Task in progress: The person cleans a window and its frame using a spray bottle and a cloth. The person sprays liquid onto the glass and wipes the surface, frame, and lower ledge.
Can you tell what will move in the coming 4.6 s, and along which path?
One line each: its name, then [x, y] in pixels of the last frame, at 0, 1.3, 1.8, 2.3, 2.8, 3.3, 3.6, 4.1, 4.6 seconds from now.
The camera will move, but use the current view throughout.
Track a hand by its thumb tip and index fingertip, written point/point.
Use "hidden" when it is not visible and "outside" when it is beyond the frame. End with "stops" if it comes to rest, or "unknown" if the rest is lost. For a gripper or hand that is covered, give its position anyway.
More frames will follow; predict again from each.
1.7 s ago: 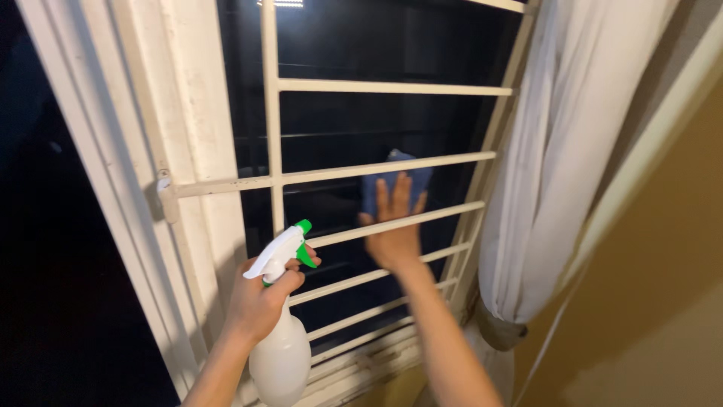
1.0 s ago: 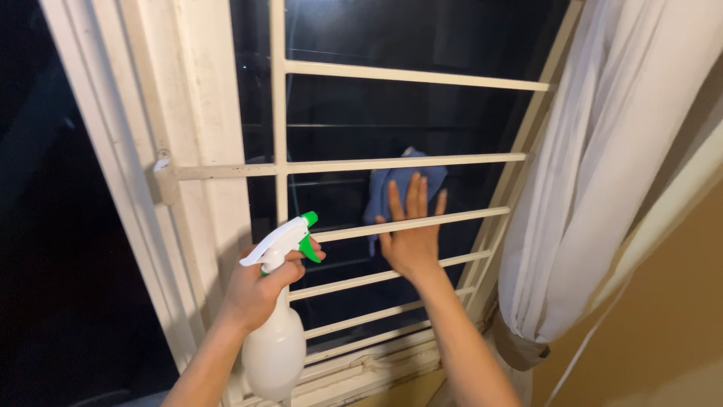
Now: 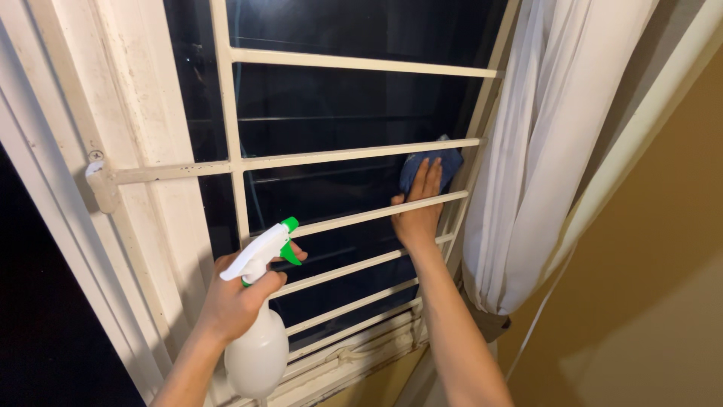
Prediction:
white spray bottle with green nozzle: [258, 320] [254, 320] [257, 322] [256, 321] [259, 315] [254, 322] [249, 326] [179, 351] [162, 339]
blue cloth: [430, 170] [386, 192] [429, 183] [362, 228] [291, 236] [402, 226] [416, 235] [324, 212] [284, 200]
left hand: [277, 277]/[295, 247] [268, 279]/[292, 250] [271, 281]/[295, 246] [268, 279]/[291, 247] [267, 271]/[286, 248] [270, 283]/[294, 253] [267, 290]/[288, 252] [195, 307]/[215, 291] [172, 300]/[197, 256]
right hand: [399, 195]/[429, 159] [363, 204]/[387, 178] [413, 193]/[442, 177] [362, 207]/[384, 203] [276, 236]/[296, 213] [394, 219]/[414, 194] [412, 219]/[424, 192] [315, 244]/[314, 217] [274, 226]/[266, 193]

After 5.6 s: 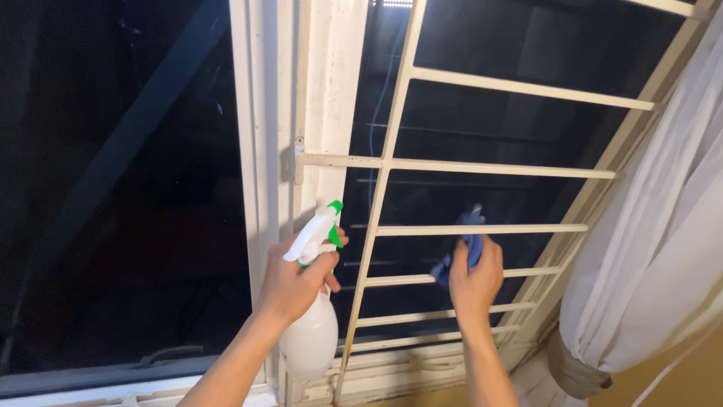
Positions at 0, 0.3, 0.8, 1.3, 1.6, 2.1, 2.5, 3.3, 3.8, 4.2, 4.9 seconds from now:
white spray bottle with green nozzle: [310, 310] [320, 298] [293, 297] [296, 297] [294, 301] [299, 298] [296, 298] [290, 297] [238, 296] [206, 300] [199, 301]
blue cloth: [465, 244] [428, 212] [426, 176] [402, 158] [375, 210] [400, 150] [404, 218] [471, 207] [383, 267] [349, 326] [372, 137]
left hand: [333, 255]/[342, 235] [339, 242]/[346, 230] [319, 241]/[330, 226] [316, 246]/[332, 228] [319, 251]/[337, 237] [324, 252]/[343, 239] [321, 253]/[340, 238] [316, 250]/[336, 233] [268, 257]/[297, 234] [235, 268]/[268, 254] [231, 269]/[258, 254]
right hand: [457, 241]/[469, 228] [393, 232]/[424, 207] [371, 205]/[396, 167] [366, 200]/[374, 162] [372, 247]/[352, 221] [369, 188]/[368, 155] [402, 257]/[380, 242] [439, 222]/[471, 198] [384, 287]/[381, 254] [338, 346]/[364, 319] [341, 173]/[365, 142]

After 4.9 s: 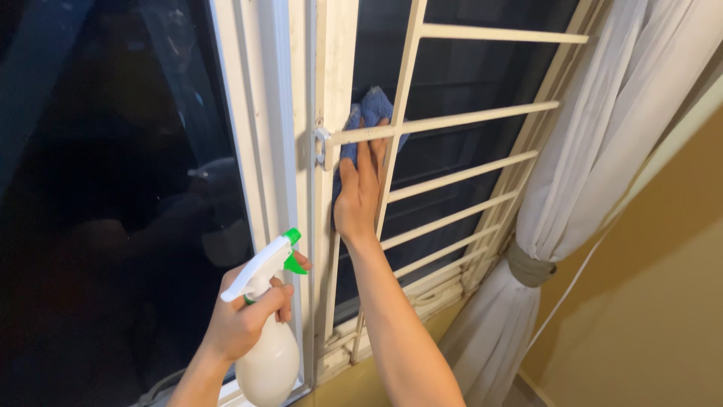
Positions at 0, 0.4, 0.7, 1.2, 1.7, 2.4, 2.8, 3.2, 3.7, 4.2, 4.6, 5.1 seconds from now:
white spray bottle with green nozzle: [269, 330] [255, 331] [228, 349] [80, 403] outside outside outside outside outside outside outside outside
blue cloth: [371, 124] [348, 266] [344, 309] [318, 356] outside [132, 288] [118, 276] [113, 269] [120, 272] [131, 272] [136, 273] [142, 271]
left hand: [286, 291]/[303, 267] [270, 290]/[290, 265] [250, 303]/[272, 280] [98, 343]/[121, 295] outside outside outside outside outside outside outside outside
right hand: [349, 166]/[363, 130] [339, 289]/[346, 261] [345, 319]/[352, 294] [318, 374]/[338, 343] outside/[244, 390] [123, 322]/[120, 291] [108, 308]/[97, 278] [98, 308]/[91, 276] [108, 310]/[95, 278] [117, 316]/[100, 281] [121, 316]/[104, 284] [125, 314]/[110, 281]

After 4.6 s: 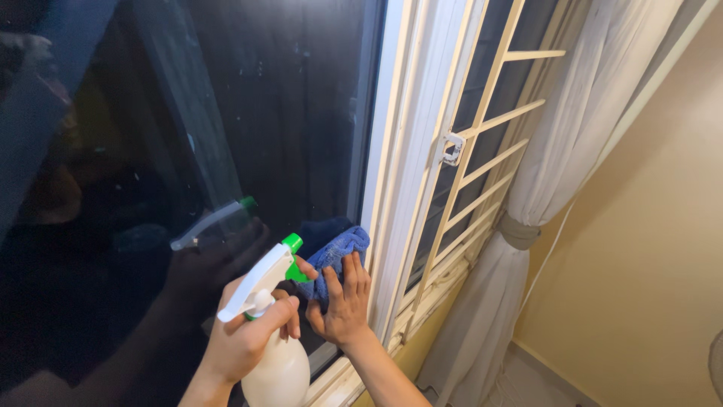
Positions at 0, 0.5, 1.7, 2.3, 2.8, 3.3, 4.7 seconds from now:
white spray bottle with green nozzle: [273, 344] [272, 343] [279, 347] [235, 376] [244, 379] [215, 391] outside
blue cloth: [334, 258] [339, 256] [342, 276] [328, 228] [341, 216] [321, 235] [323, 309]
left hand: [293, 302]/[310, 276] [295, 305]/[311, 277] [304, 295]/[315, 278] [259, 319]/[276, 287] [268, 324]/[283, 287] [234, 337]/[249, 299] [231, 404]/[245, 368]
right hand: [316, 298]/[328, 266] [319, 295]/[330, 264] [318, 318]/[328, 293] [316, 270]/[323, 225] [323, 257]/[341, 216] [308, 279]/[318, 236] [304, 322]/[335, 296]

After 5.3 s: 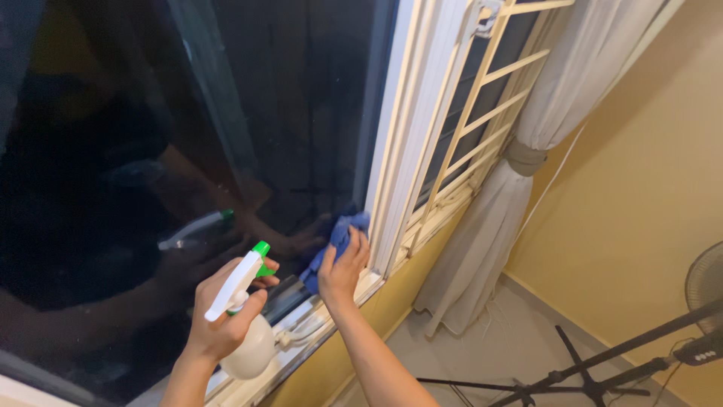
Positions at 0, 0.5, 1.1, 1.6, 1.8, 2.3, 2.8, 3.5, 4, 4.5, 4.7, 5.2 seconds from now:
white spray bottle with green nozzle: [245, 323] [258, 318] [264, 314] [260, 317] [264, 319] [251, 334] [235, 338] [230, 334] [237, 317] [237, 313] [243, 307] [243, 310]
blue cloth: [337, 244] [345, 236] [314, 285] [300, 295] [332, 250] [331, 188] [300, 222] [330, 200] [333, 185] [287, 132] [319, 27] [346, 168]
left hand: [261, 294]/[270, 267] [270, 295]/[277, 274] [270, 294]/[278, 270] [267, 300]/[274, 270] [269, 301]/[277, 271] [261, 302]/[272, 275] [250, 301]/[265, 270] [245, 294]/[266, 255] [249, 279]/[266, 235] [249, 280]/[267, 250] [256, 274]/[277, 234] [257, 276]/[277, 239]
right hand: [328, 248]/[350, 227] [347, 236]/[357, 216] [317, 276]/[326, 257] [302, 291]/[306, 271] [331, 247]/[342, 229] [330, 198]/[334, 178] [301, 244]/[296, 227] [328, 217]/[326, 200] [335, 206]/[336, 174] [270, 194]/[250, 158] [285, 93]/[293, 20] [319, 197]/[348, 160]

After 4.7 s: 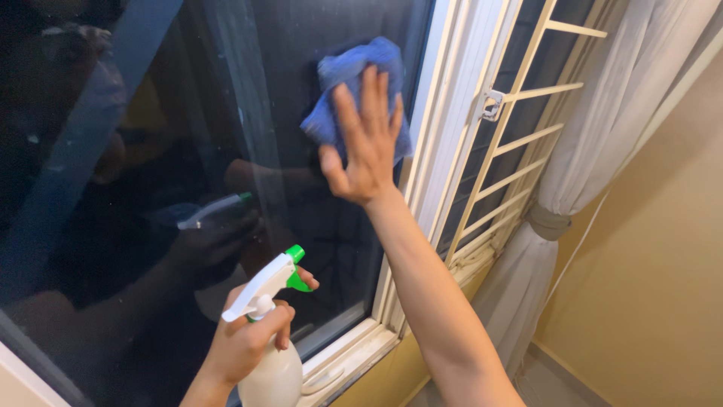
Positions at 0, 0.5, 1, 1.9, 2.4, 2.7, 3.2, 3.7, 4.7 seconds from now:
white spray bottle with green nozzle: [269, 344] [268, 347] [233, 367] [199, 362] [224, 359] [229, 312] [218, 314] [208, 336] [210, 394]
blue cloth: [359, 96] [373, 216] [390, 66] [387, 41] [269, 64] [396, 37] [388, 84] [288, 158] [312, 270]
left hand: [284, 311]/[306, 274] [285, 313]/[306, 279] [254, 322]/[270, 292] [211, 319]/[232, 273] [244, 315]/[271, 278] [250, 266]/[279, 227] [241, 263]/[273, 228] [225, 290]/[251, 253] [234, 354]/[254, 323]
right hand: [326, 148]/[339, 91] [346, 242]/[376, 209] [354, 98]/[389, 44] [347, 54]/outside [259, 141]/[239, 63] [365, 75]/[400, 7] [361, 121]/[391, 60] [259, 215]/[270, 158] [277, 302]/[294, 270]

